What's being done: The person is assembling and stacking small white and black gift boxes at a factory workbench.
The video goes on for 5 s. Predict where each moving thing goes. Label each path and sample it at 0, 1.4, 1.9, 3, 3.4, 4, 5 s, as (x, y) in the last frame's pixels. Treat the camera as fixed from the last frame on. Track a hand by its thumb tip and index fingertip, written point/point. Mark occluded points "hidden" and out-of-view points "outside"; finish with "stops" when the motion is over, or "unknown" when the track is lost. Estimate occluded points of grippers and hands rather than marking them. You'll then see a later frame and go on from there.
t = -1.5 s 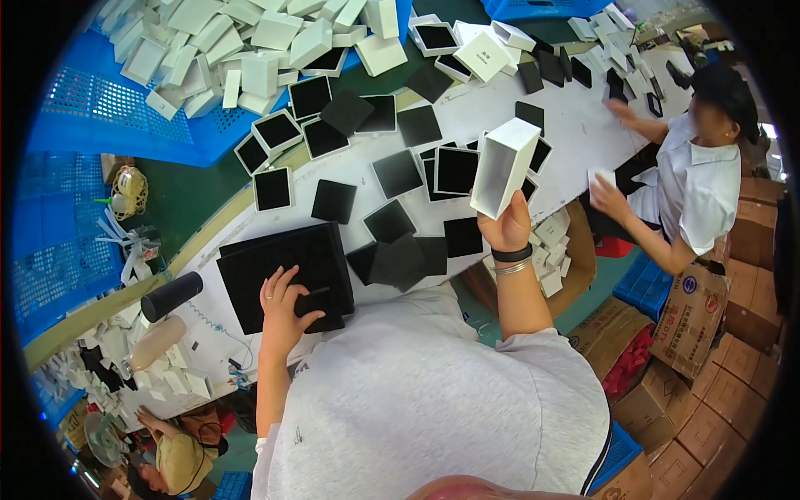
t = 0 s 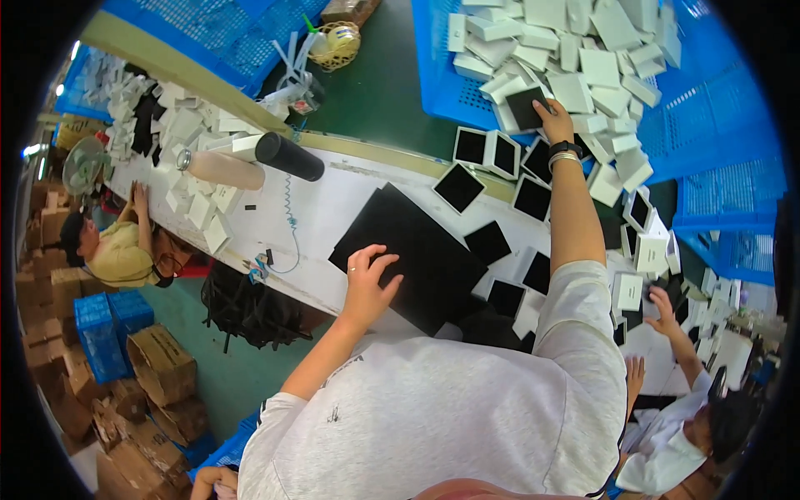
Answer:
white box tray: (526, 107) (341, 368) (377, 354) (618, 299) (582, 310) stops
white box tray: hidden hidden hidden hidden (576, 134) (408, 239) (398, 296)
black foam square: hidden hidden hidden (405, 253) (389, 262) (379, 275) (397, 298)
left hand: (396, 278)/(395, 261) (350, 343)/(350, 312) (375, 365)/(358, 295) (422, 277)/(411, 226) (401, 290)/(387, 230) (352, 253)/(356, 241) (370, 349)/(363, 279)
right hand: (532, 102)/(540, 103) (372, 385)/(366, 357) (400, 342)/(405, 316) (628, 307)/(633, 305) (542, 141)/(558, 134) (413, 288)/(410, 285) (397, 311)/(413, 287)

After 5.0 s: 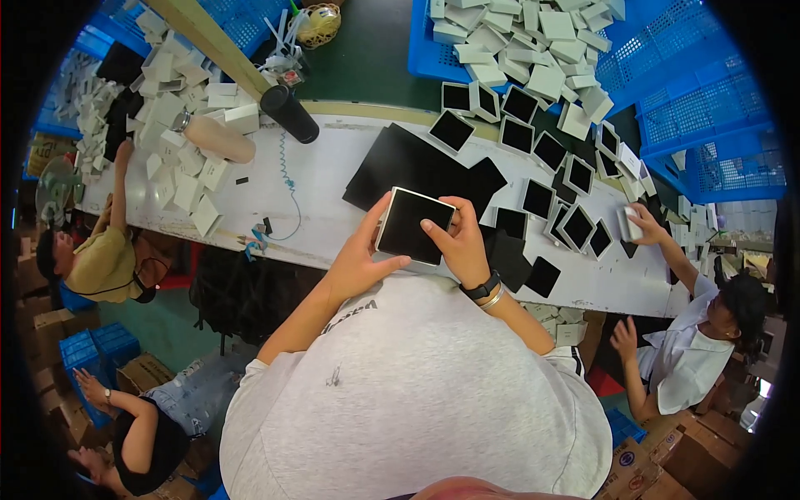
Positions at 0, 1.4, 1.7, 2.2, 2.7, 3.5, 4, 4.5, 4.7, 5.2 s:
white box tray: (415, 227) (488, 211) (585, 185) stops
black foam square: (415, 229) (493, 215) (588, 185) stops
white box tray: hidden hidden (575, 110) (543, 85) (431, 171) (430, 160) (430, 160) (430, 160) (430, 160) (429, 170)
black foam square: hidden hidden hidden hidden hidden hidden (429, 190) (466, 198) (468, 217) hidden
black foam sheet: (400, 171) (400, 171) (400, 171) (417, 192) (402, 213) (404, 208) (407, 221) (422, 221) stops
left hand: (409, 264)/(391, 194) (450, 210)/(452, 177) (420, 192)/(413, 151) (384, 183)/(355, 157) (387, 181)/(368, 168) (383, 195)/(384, 184) (410, 194)/(414, 178) (399, 174)/(393, 147) (415, 203)/(417, 145) (412, 196)/(430, 148)
right hand: (426, 224)/(438, 199) (522, 198)/(513, 203) (561, 166)/(539, 169) (534, 95)/(545, 100) (432, 205)/(428, 195) (422, 217)/(431, 194) (432, 204)/(446, 174) (482, 190)/(484, 175) (484, 205)/(487, 191) (443, 192)/(456, 169)

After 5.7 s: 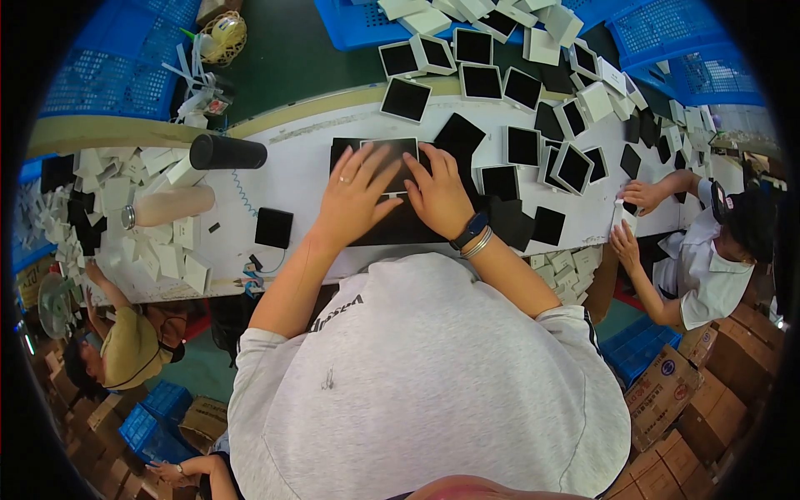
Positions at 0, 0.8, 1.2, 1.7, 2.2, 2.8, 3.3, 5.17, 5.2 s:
white box tray: (389, 166) (377, 169) (418, 138) (634, 165) (596, 152) hidden hidden hidden hidden
black foam square: (390, 165) (373, 168) (417, 140) (635, 165) (596, 152) hidden hidden hidden hidden
black foam square: (274, 227) (274, 227) (274, 227) (270, 228) (264, 224) (378, 193) (384, 189) (369, 218) (370, 218)
white box tray: hidden hidden hidden (539, 41) (539, 41) (539, 41) (517, 46) (381, 216) (382, 218)
left hand: (392, 196)/(388, 154) (391, 191)/(387, 189) (317, 206)/(313, 204) (259, 223)/(241, 221) (258, 225)/(249, 230) (382, 197)/(359, 175) (381, 203)/(359, 181) (348, 210)/(338, 191) (354, 215)/(340, 194)
right hand: (411, 183)/(407, 154) (417, 184)/(394, 161) (443, 172)/(433, 160) (617, 174)/(621, 165) (525, 158)/(528, 161) (500, 57)/(517, 47) (506, 52)/(531, 42) (398, 252)/(409, 176) (398, 251)/(411, 176)

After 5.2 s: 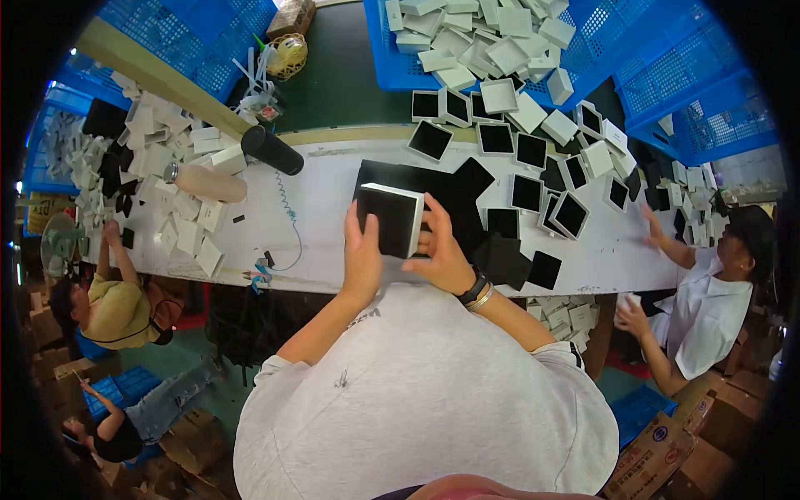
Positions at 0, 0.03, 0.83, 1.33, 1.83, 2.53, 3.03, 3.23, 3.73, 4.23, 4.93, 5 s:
black foam square: (385, 222) (386, 223) (440, 262) (583, 261) (645, 227) hidden hidden hidden hidden hidden hidden hidden
white box tray: (395, 219) (396, 221) (438, 260) (582, 261) (643, 228) hidden hidden hidden hidden hidden hidden hidden
white box tray: (559, 126) (559, 126) (559, 126) (559, 126) (559, 126) (488, 171) (431, 221) (438, 233) (451, 231) (456, 241) (471, 238) (491, 235)
black foam square: hidden hidden (506, 256) (525, 250) (520, 252) (478, 176) (442, 220) (451, 237) (452, 235) (455, 244) (471, 241) (491, 237)
left hand: (368, 216)/(363, 201) (372, 220)/(364, 204) (420, 242)/(412, 238) (511, 270)/(514, 233) (502, 261)/(506, 246) (454, 209)/(459, 196) (445, 255)/(443, 236) (451, 270)/(445, 245) (447, 264)/(418, 201) (433, 255)/(425, 206) (449, 228)/(447, 211) (464, 235)/(463, 210)
right hand: (403, 260)/(424, 197) (404, 260)/(425, 197) (446, 250)/(461, 238) (597, 260)/(598, 260) (580, 159)/(582, 163) (500, 219)/(490, 211) (462, 234)/(471, 194) (459, 238)/(460, 209) (454, 246)/(487, 200) (465, 237)/(471, 212) (485, 230)/(487, 221) (503, 228)/(501, 221)

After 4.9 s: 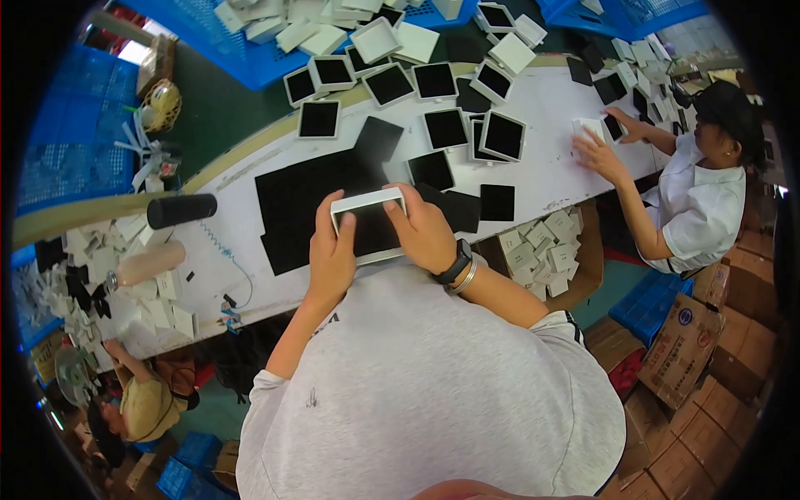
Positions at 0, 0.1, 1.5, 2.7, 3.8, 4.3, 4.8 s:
white box tray: (371, 226) (393, 213) (558, 113) hidden hidden hidden hidden
black foam square: (371, 230) (393, 216) (558, 113) hidden hidden hidden hidden
white box piece: (415, 43) (415, 43) (433, 41) (559, 125) hidden hidden hidden
white box tray: (375, 40) (375, 40) (375, 40) (375, 40) (377, 43) (402, 139) (424, 196)
black foam square: hidden hidden (358, 103) (337, 160) (336, 180) (370, 148) (413, 205)
left hand: (352, 218)/(346, 198) (368, 221)/(360, 191) (352, 136)/(337, 125) (327, 191)/(317, 180) (322, 206)/(313, 194) (351, 192)/(364, 166) (390, 237)/(383, 206)
right hand: (392, 203)/(395, 188) (414, 191)/(414, 180) (453, 50)/(450, 47) (499, 59)/(510, 57) (389, 47)/(399, 49) (395, 152)/(395, 149) (415, 210)/(421, 169)

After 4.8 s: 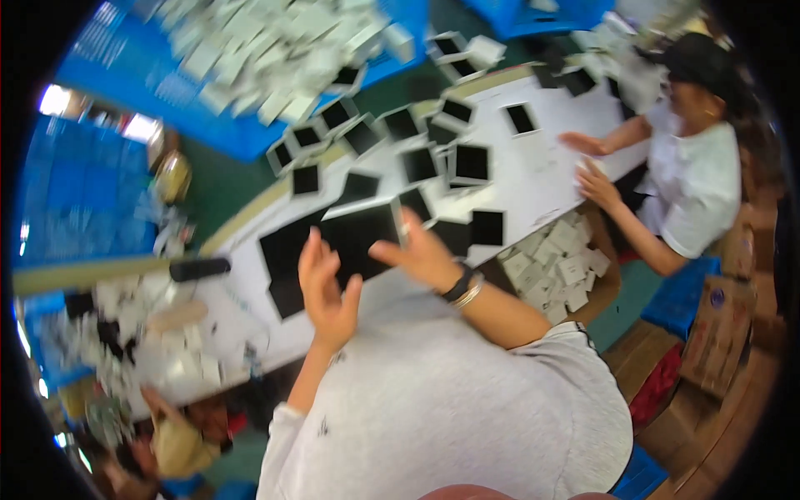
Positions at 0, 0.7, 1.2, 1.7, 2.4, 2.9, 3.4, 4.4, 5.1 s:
white box tray: (364, 235) (350, 272) (363, 275) (366, 272) (525, 181) (519, 165) (519, 165) hidden hidden
black foam square: (360, 244) (359, 272) (374, 282) (369, 271) (525, 181) (521, 165) (521, 165) hidden hidden
white box tray: hidden hidden hidden hidden (274, 102) (275, 102) (324, 167) (328, 211) (540, 156)
black foam square: (486, 227) (486, 227) (486, 227) (486, 227) (486, 227) (490, 237) (371, 188) (344, 227) (553, 171)
left hand: (355, 275)/(342, 249) (330, 261)/(326, 242) (349, 268)/(342, 245) (364, 280)/(354, 248) (322, 186)/(307, 169) (278, 120)/(269, 114) (353, 234)/(350, 226) (348, 226)/(335, 216) (315, 126)/(297, 114)
right hand: (374, 248)/(381, 212) (376, 268)/(375, 233) (376, 266)/(389, 245) (381, 272)/(389, 238) (537, 194)/(528, 198) (490, 242)/(501, 219) (385, 176)/(382, 171) (362, 228)/(364, 207) (550, 186)/(542, 193)

